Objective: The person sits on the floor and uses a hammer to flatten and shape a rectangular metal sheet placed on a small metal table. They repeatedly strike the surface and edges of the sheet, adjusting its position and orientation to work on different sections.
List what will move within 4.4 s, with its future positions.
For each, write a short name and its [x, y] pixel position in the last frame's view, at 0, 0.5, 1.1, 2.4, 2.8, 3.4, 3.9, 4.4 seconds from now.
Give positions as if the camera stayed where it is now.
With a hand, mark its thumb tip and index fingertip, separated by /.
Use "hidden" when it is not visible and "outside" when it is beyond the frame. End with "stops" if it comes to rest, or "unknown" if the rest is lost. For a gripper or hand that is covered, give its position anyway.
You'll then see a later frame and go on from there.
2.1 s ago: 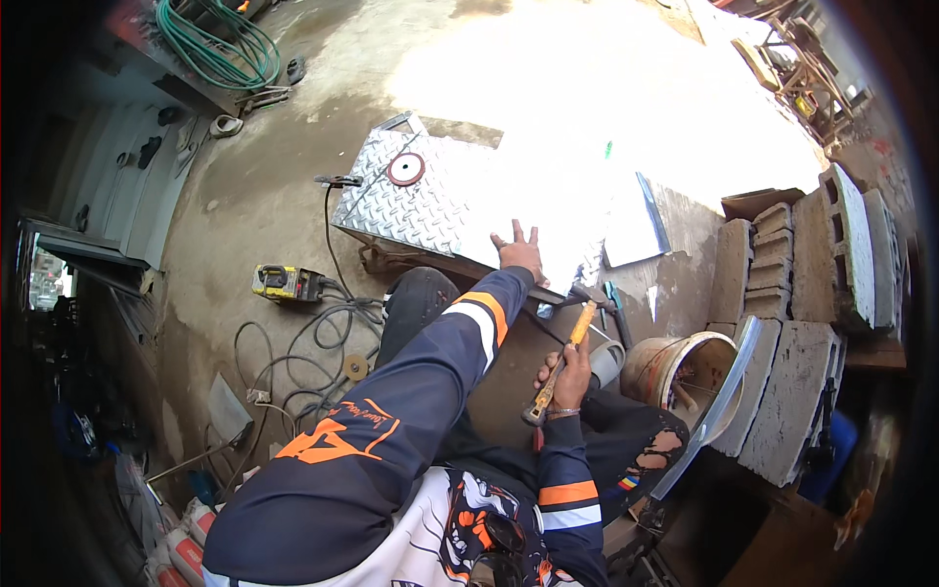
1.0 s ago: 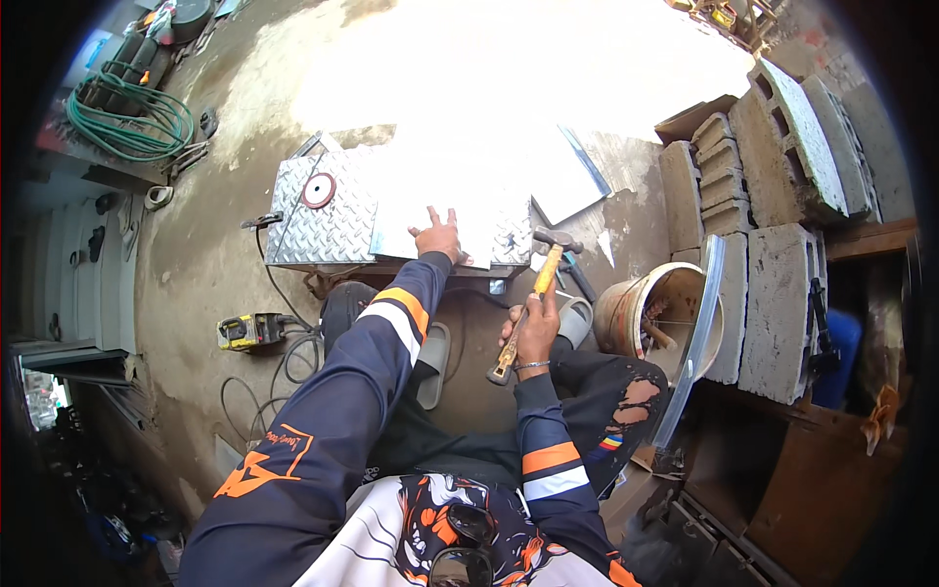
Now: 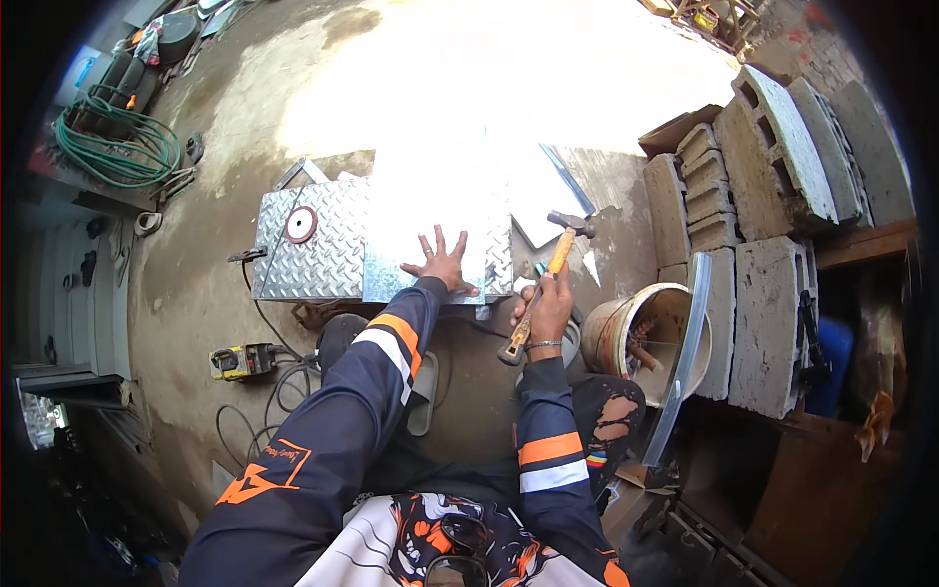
yellow-handled hammer: [550, 274] [531, 263] [548, 274] [546, 243] [523, 229] [556, 226] [569, 246] [545, 225]
galvanized metal sheet with folded edges: [428, 214] [430, 215] [430, 224] [440, 236] [438, 236] [436, 236] [443, 247] hidden
right hand: [542, 279]/[554, 260] [532, 264]/[548, 246] [542, 272]/[552, 252] [535, 242]/[546, 226] [526, 225]/[532, 210] [555, 229]/[560, 211] [566, 248]/[572, 232] [538, 226]/[545, 211]

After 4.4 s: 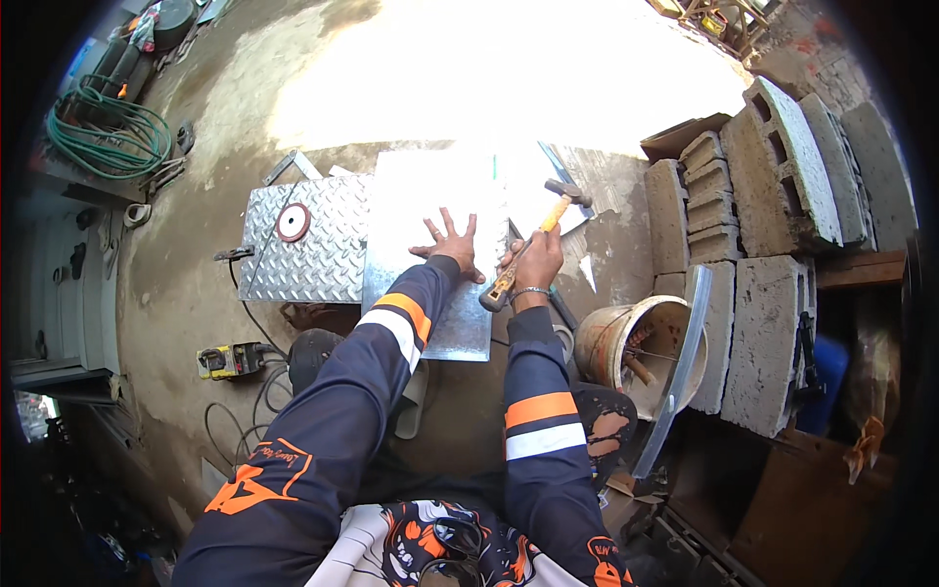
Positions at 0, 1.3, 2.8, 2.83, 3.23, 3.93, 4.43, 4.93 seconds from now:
yellow-handled hammer: [540, 235] [460, 292] [315, 276] stops
galvanized metal sheet with folded edges: hidden [403, 255] [399, 298] [409, 303] [425, 323] [462, 340] [486, 323] [480, 322]
right hand: [532, 234]/[540, 216] [442, 337]/[455, 294] [443, 381]/[459, 363] [452, 385]/[470, 363] [479, 398]/[496, 366] [511, 404]/[538, 394] [489, 370]/[494, 365] [488, 377]/[489, 371]

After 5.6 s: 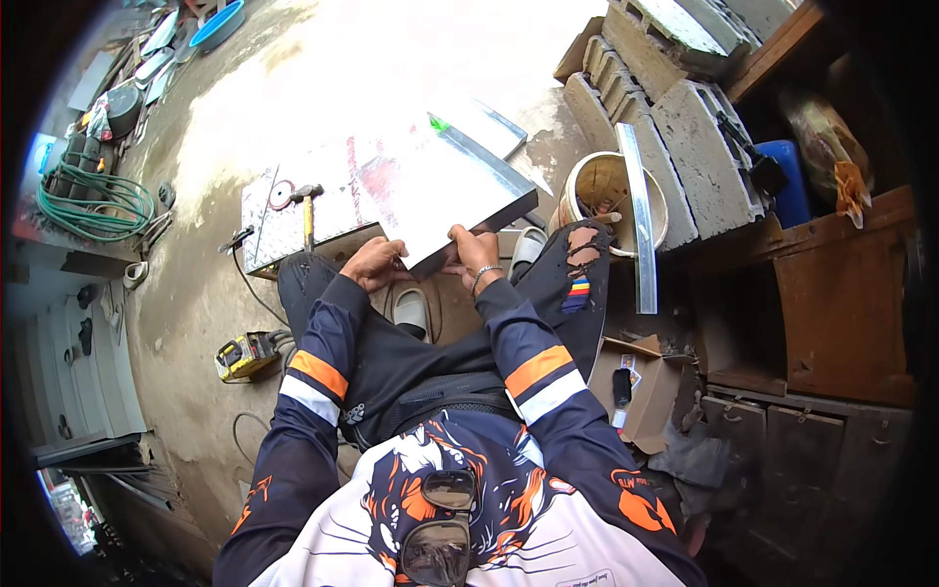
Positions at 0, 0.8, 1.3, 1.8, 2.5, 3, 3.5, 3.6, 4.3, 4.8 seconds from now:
galvanized metal sheet with folded edges: [445, 191] [431, 187] [414, 180] [400, 180] [395, 180] [414, 174] [405, 166] [396, 173] [393, 146] [387, 155]
left hand: [407, 252]/[419, 247] [393, 264]/[404, 254] [400, 254]/[407, 249] [403, 254]/[408, 252] [406, 254]/[412, 250] [431, 223]/[439, 231] [424, 157]/[433, 94] [424, 150]/[439, 105] [441, 136]/[459, 127] [433, 145]/[440, 141]
right hand: [451, 229]/[452, 235] [427, 239]/[453, 231] [410, 232]/[455, 207] [409, 171]/[445, 133] [406, 172]/[432, 134] [424, 172]/[450, 119] [456, 175]/[467, 129] [456, 180]/[462, 134] [361, 253]/[373, 240] [330, 253]/[342, 256]

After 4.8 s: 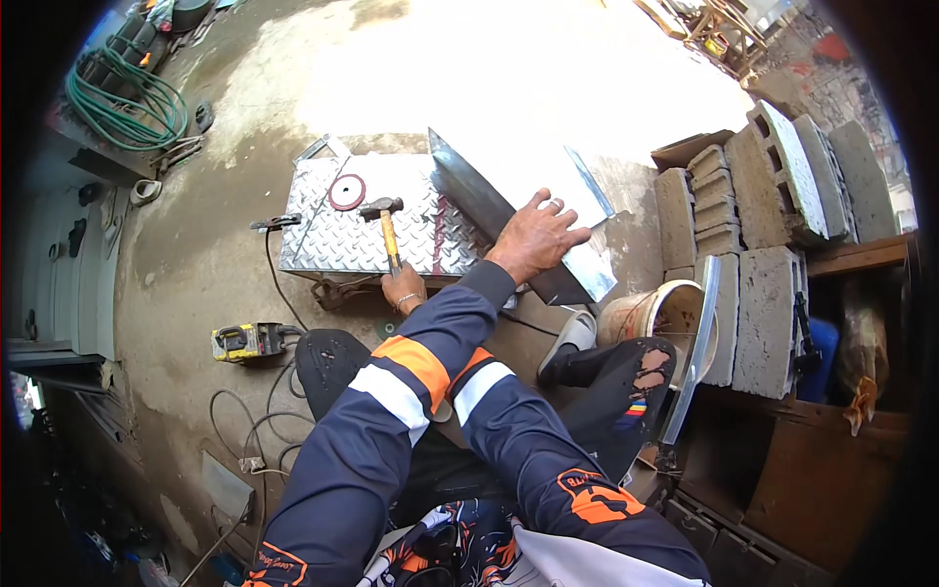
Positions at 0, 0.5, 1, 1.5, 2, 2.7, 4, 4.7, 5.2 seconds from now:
yellow-handled hammer: [390, 244] [550, 363] [680, 408] [645, 390] [644, 394] [637, 390] [650, 378] [628, 309] [596, 296]
galvanized metal sheet with folded edges: [506, 220] [517, 237] [522, 254] [523, 252] [521, 251] [523, 251] [524, 248] [525, 246] [532, 211]
left hand: [564, 236]/[571, 233] [552, 226]/[564, 219] [549, 226]/[568, 212] [552, 228]/[566, 216] [547, 225]/[562, 215] [545, 226]/[559, 216] [534, 221]/[551, 212] [497, 223]/[531, 190] [572, 231]/[553, 213]
right hand: [383, 280]/[393, 285] [553, 387]/[570, 372] [637, 404]/[667, 376] [621, 389]/[640, 359] [621, 391]/[639, 363] [617, 385]/[637, 355] [619, 386]/[638, 354] [593, 326]/[613, 285] [570, 319]/[587, 270]

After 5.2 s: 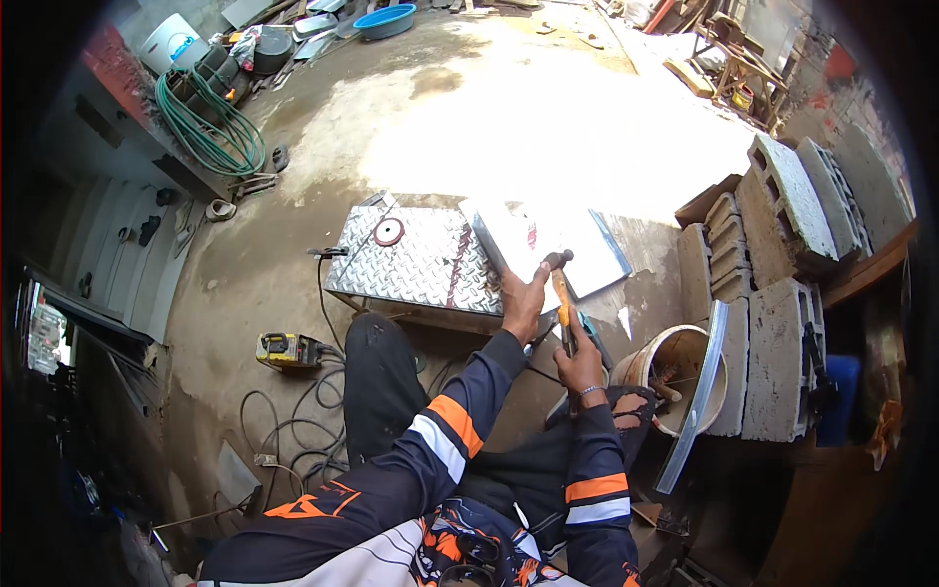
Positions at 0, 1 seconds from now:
yellow-handled hammer: [565, 317] [521, 300]
galvanized metal sheet with folded edges: [514, 247] [498, 261]
left hand: [546, 262]/[534, 249] [522, 301]/[528, 309]
right hand: [555, 349]/[572, 304] [518, 335]/[534, 300]

